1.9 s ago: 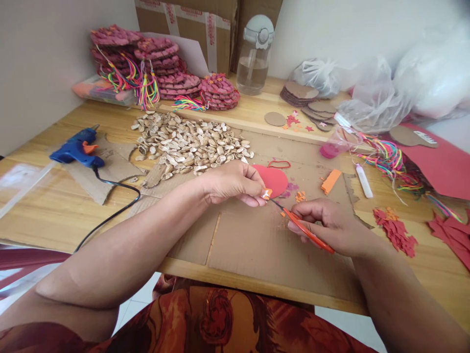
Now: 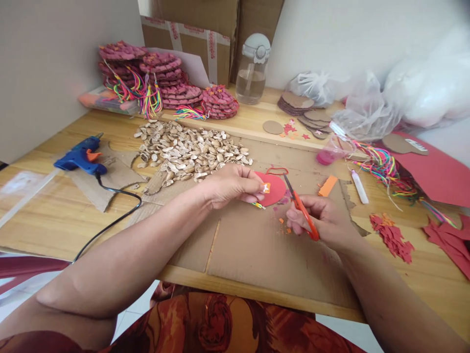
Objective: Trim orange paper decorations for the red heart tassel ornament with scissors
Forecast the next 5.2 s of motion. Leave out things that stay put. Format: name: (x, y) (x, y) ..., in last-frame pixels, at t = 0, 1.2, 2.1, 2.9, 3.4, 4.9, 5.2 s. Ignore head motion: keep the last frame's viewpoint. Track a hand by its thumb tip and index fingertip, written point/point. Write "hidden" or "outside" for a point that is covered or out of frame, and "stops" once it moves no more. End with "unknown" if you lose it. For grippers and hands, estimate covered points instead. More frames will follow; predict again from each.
orange-handled scissors: (302, 208) (307, 222) (311, 241) (323, 262) (318, 260) (310, 250) (309, 248)
small orange paper piece: (267, 187) (269, 191) (272, 214) (276, 229) (274, 229) (280, 202) (280, 202)
left hand: (267, 190)/(263, 190) (271, 194)/(267, 194) (273, 218)/(269, 213) (277, 233)/(273, 227) (276, 233)/(271, 227) (280, 205)/(275, 203) (282, 205)/(276, 202)
right hand: (285, 215)/(293, 223) (296, 236)/(304, 236) (296, 251)/(316, 251) (307, 274)/(328, 278) (301, 262)/(334, 272) (294, 251)/(313, 262) (292, 249)/(306, 260)

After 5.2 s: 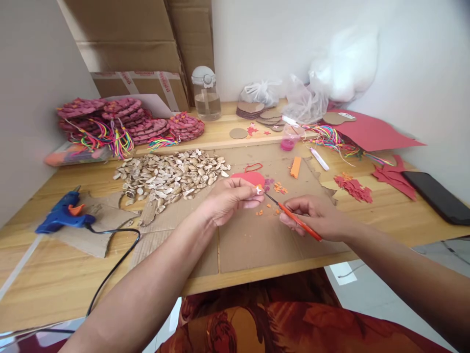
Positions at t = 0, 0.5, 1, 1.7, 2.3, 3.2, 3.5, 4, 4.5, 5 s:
small orange paper piece: (259, 189) (259, 190) (259, 192) (259, 191) (259, 191) (260, 195) (260, 196) (262, 202) stops
left hand: (261, 191)/(257, 191) (264, 193)/(258, 192) (262, 193)/(255, 195) (261, 193)/(255, 194) (260, 193)/(257, 194) (260, 197)/(258, 198) (263, 196)/(259, 198) (263, 204)/(259, 203) stops
right hand: (281, 222)/(295, 227) (277, 219)/(292, 226) (278, 220)/(295, 225) (277, 221)/(295, 226) (278, 219)/(303, 223) (283, 224)/(298, 229) (284, 225)/(298, 231) (285, 226)/(304, 231) stops

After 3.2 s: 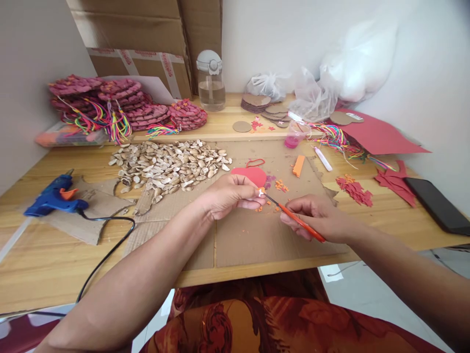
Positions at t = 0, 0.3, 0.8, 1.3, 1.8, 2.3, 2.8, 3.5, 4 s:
orange-handled scissors: (295, 218) (296, 218) (298, 220) (299, 221) (297, 221) (296, 220) (294, 221) (284, 193) (270, 199)
small orange paper piece: (261, 191) (261, 192) (263, 199) (262, 200) (262, 200) (261, 199) (261, 198) (263, 202) (260, 209)
left hand: (261, 193)/(260, 194) (264, 193)/(260, 194) (264, 200)/(260, 200) (266, 202)/(261, 201) (264, 202)/(260, 200) (265, 201)/(259, 199) (266, 201)/(259, 200) (263, 205)/(260, 204) (258, 210)/(263, 210)
right hand: (283, 222)/(297, 228) (284, 223)/(298, 230) (285, 225)/(304, 230) (285, 226)/(306, 229) (282, 222)/(306, 228) (282, 221)/(307, 228) (282, 222)/(309, 225) (272, 201)/(276, 203) (261, 209)/(264, 208)

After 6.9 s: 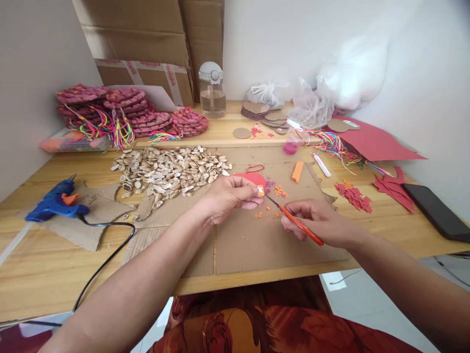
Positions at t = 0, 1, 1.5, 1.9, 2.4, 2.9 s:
orange-handled scissors: (295, 220) (293, 220) (293, 219) (292, 220) (290, 220) (273, 189)
right hand: (281, 224)/(291, 231) (279, 223)/(291, 232) (280, 223)/(295, 230) (280, 221)/(301, 227) (281, 225)/(300, 228) (260, 200)/(262, 196)

